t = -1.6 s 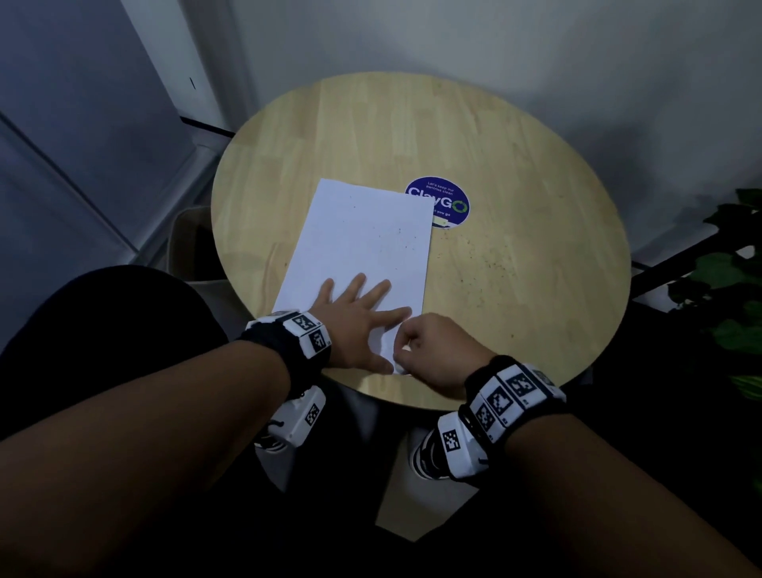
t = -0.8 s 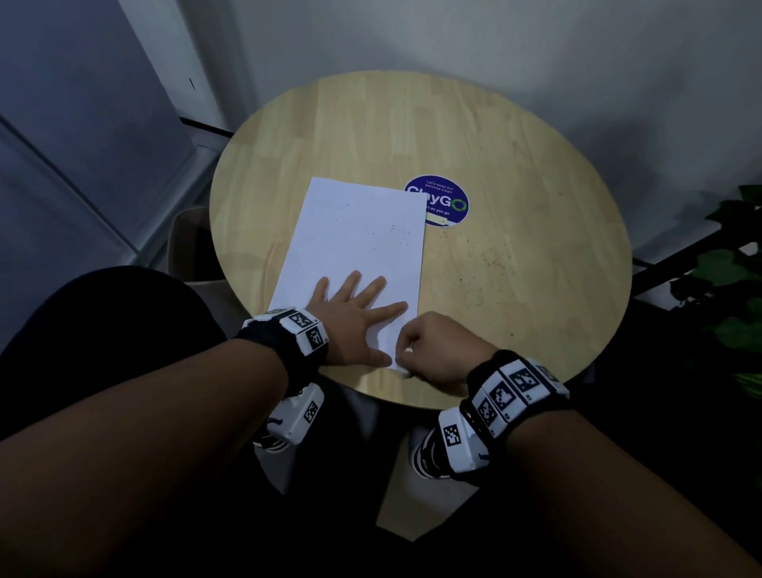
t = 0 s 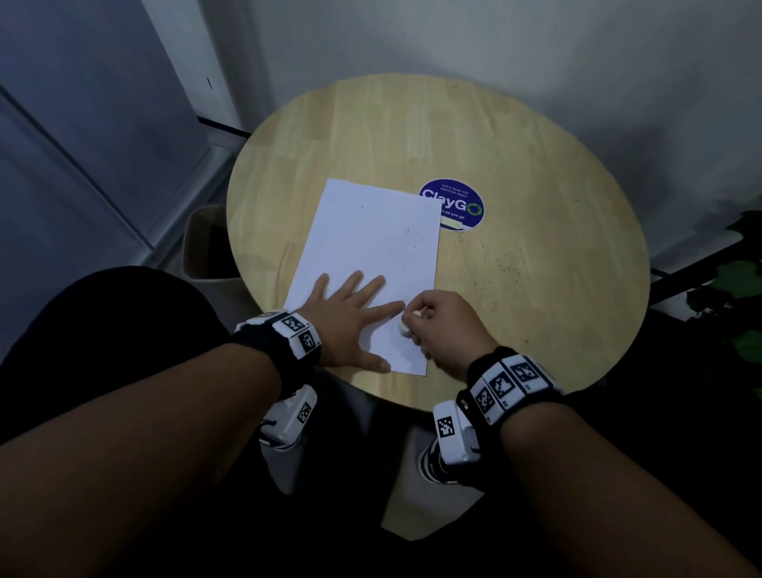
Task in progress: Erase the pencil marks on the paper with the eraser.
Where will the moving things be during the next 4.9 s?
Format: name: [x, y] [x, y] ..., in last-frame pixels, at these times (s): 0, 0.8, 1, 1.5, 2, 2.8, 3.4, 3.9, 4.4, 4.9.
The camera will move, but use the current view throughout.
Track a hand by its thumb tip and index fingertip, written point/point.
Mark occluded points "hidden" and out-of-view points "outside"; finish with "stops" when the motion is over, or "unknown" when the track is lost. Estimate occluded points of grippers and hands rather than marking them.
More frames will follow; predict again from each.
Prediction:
small white eraser: [406, 328] [393, 339] [397, 325] [389, 350] [388, 329] [392, 338] [383, 341] [387, 323] [401, 332] [401, 310]
left hand: [392, 364]/[402, 298] [392, 368]/[399, 299] [392, 367]/[400, 296] [393, 368]/[397, 291] [392, 369]/[397, 291] [392, 362]/[390, 285] [379, 361]/[388, 287] [377, 363]/[387, 288] [378, 361]/[384, 283] [357, 357]/[367, 280]
right hand: [408, 316]/[407, 322] [396, 328]/[389, 338] [402, 316]/[394, 323] [395, 338]/[389, 347] [390, 318]/[382, 327] [398, 325]/[394, 337] [387, 328]/[381, 338] [385, 314]/[380, 323] [405, 320]/[400, 329] [403, 308]/[393, 307]

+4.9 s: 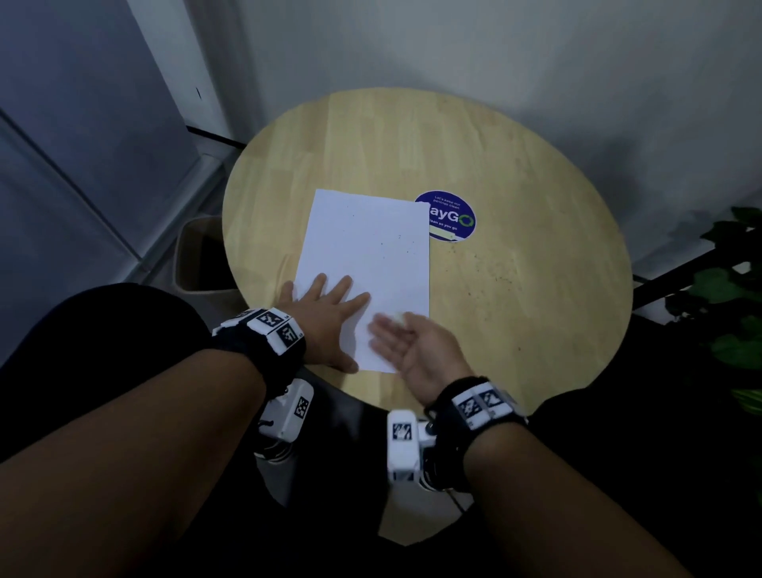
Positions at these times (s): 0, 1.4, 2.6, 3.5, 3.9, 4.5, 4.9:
small white eraser: [399, 321] [433, 317] [390, 346] [386, 369] [387, 366] [395, 344] [393, 347]
left hand: [357, 368]/[365, 291] [386, 356]/[404, 302] [368, 328]/[401, 311] stops
right hand: [401, 318]/[391, 318] [443, 306]/[436, 313] [390, 332]/[389, 343] [386, 350]/[385, 362] [390, 348]/[390, 362] [393, 332]/[393, 341] [395, 329]/[395, 342]

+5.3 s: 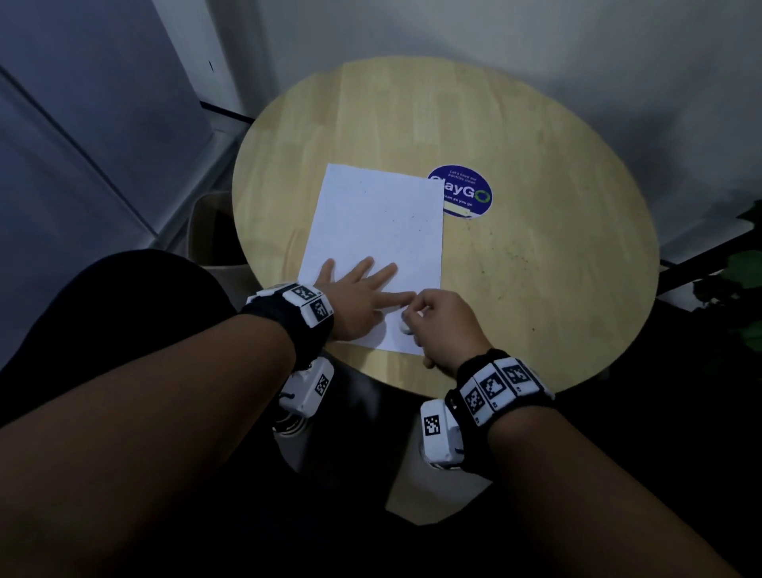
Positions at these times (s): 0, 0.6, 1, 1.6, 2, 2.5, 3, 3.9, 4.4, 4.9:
small white eraser: [406, 327] [409, 358] [407, 332] [425, 344] [385, 319] [406, 305] [465, 269] [392, 336] [389, 309] [384, 330]
left hand: [378, 309]/[411, 291] [378, 318]/[412, 291] [390, 338]/[411, 287] [390, 345]/[408, 283] [339, 318]/[379, 274] [339, 320]/[379, 276] [369, 322]/[384, 271] [377, 336]/[395, 284] [377, 335]/[394, 279] [377, 337]/[388, 273]
right hand: [408, 310]/[410, 322] [409, 337]/[412, 347] [407, 318]/[408, 328] [424, 327]/[424, 336] [388, 308]/[383, 313] [407, 297]/[405, 299] [474, 271]/[463, 271] [394, 323]/[387, 330] [390, 297]/[385, 305] [388, 317]/[381, 325]

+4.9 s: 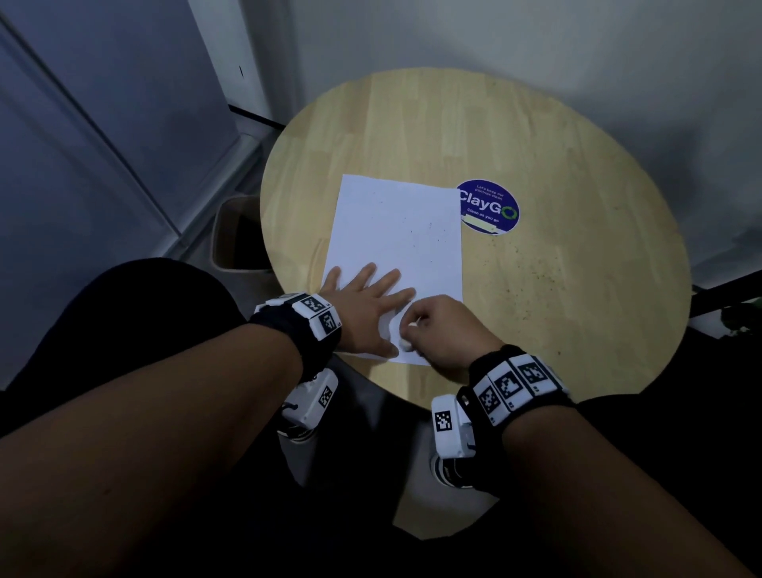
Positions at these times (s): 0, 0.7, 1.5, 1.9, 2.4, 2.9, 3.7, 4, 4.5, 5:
small white eraser: [406, 344] [412, 359] [402, 320] [398, 347] [404, 323] [392, 354] [392, 326] [392, 326] [386, 350] [388, 342]
left hand: [398, 351]/[412, 286] [395, 358]/[411, 285] [380, 356]/[409, 292] stops
right hand: [411, 331]/[404, 340] [416, 342]/[411, 357] [403, 311]/[399, 319] [400, 333]/[394, 342] [407, 315]/[400, 322] [396, 339]/[389, 350] [396, 315]/[389, 324] [396, 315]/[388, 323] [390, 333]/[383, 344] [390, 331]/[385, 339]

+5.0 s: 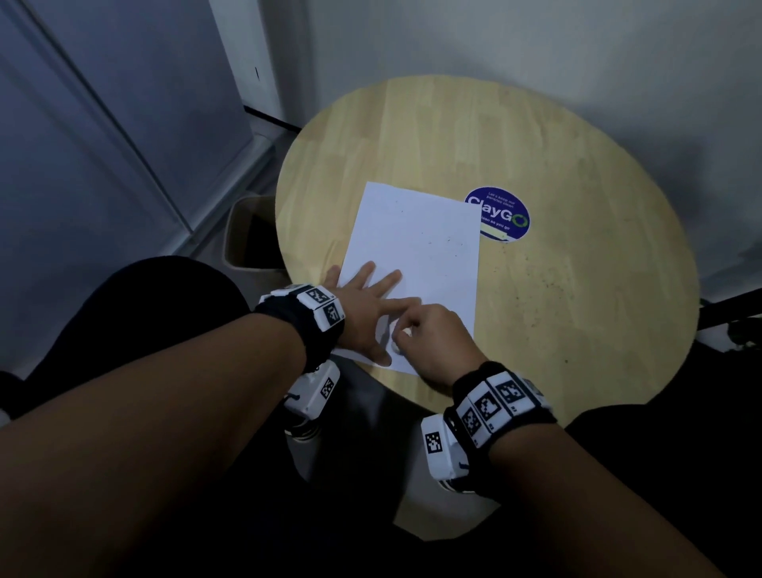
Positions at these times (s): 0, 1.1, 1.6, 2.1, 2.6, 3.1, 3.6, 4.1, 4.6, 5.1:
small white eraser: [399, 346] [403, 327] [453, 300] [426, 322] [428, 313] [408, 357] [419, 333] [418, 363] [421, 334] [412, 338]
white sheet of paper: [411, 271] [410, 271] [417, 274] [439, 280] stops
left hand: [390, 364]/[416, 297] [363, 343]/[392, 283] [367, 341]/[401, 288] [402, 327]/[422, 288] [402, 319]/[425, 290] stops
right hand: [401, 335]/[396, 342] [401, 325]/[398, 325] [465, 299]/[458, 300] [436, 309]/[431, 318] [435, 302]/[430, 309] [412, 341]/[406, 351] [428, 319]/[419, 327] [425, 346]/[416, 357] [429, 324]/[419, 333] [416, 330]/[410, 337]

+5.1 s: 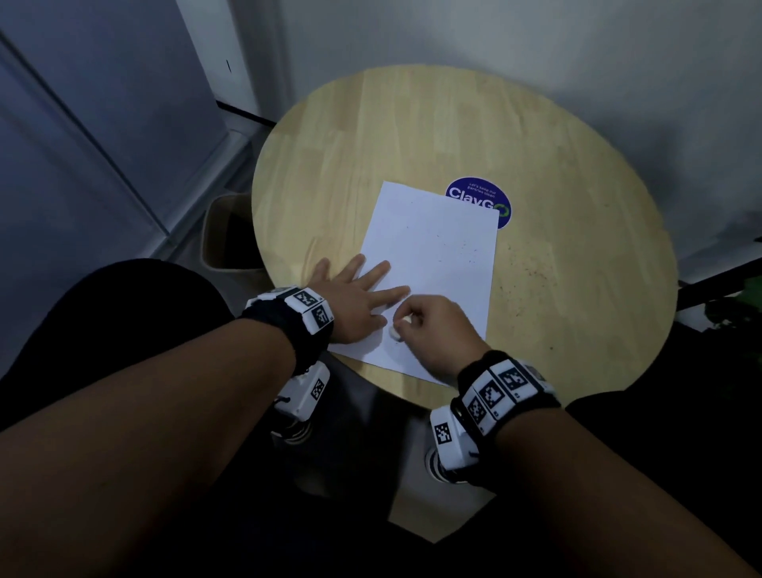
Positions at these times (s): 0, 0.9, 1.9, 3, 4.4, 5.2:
small white eraser: [396, 333] [411, 322] [405, 359] [398, 331] [396, 325] [388, 333]
right hand: [401, 325]/[395, 333] [420, 309]/[411, 319] [407, 344]/[403, 354] [402, 319]/[394, 329] [399, 316]/[395, 324] [391, 321]/[389, 334]

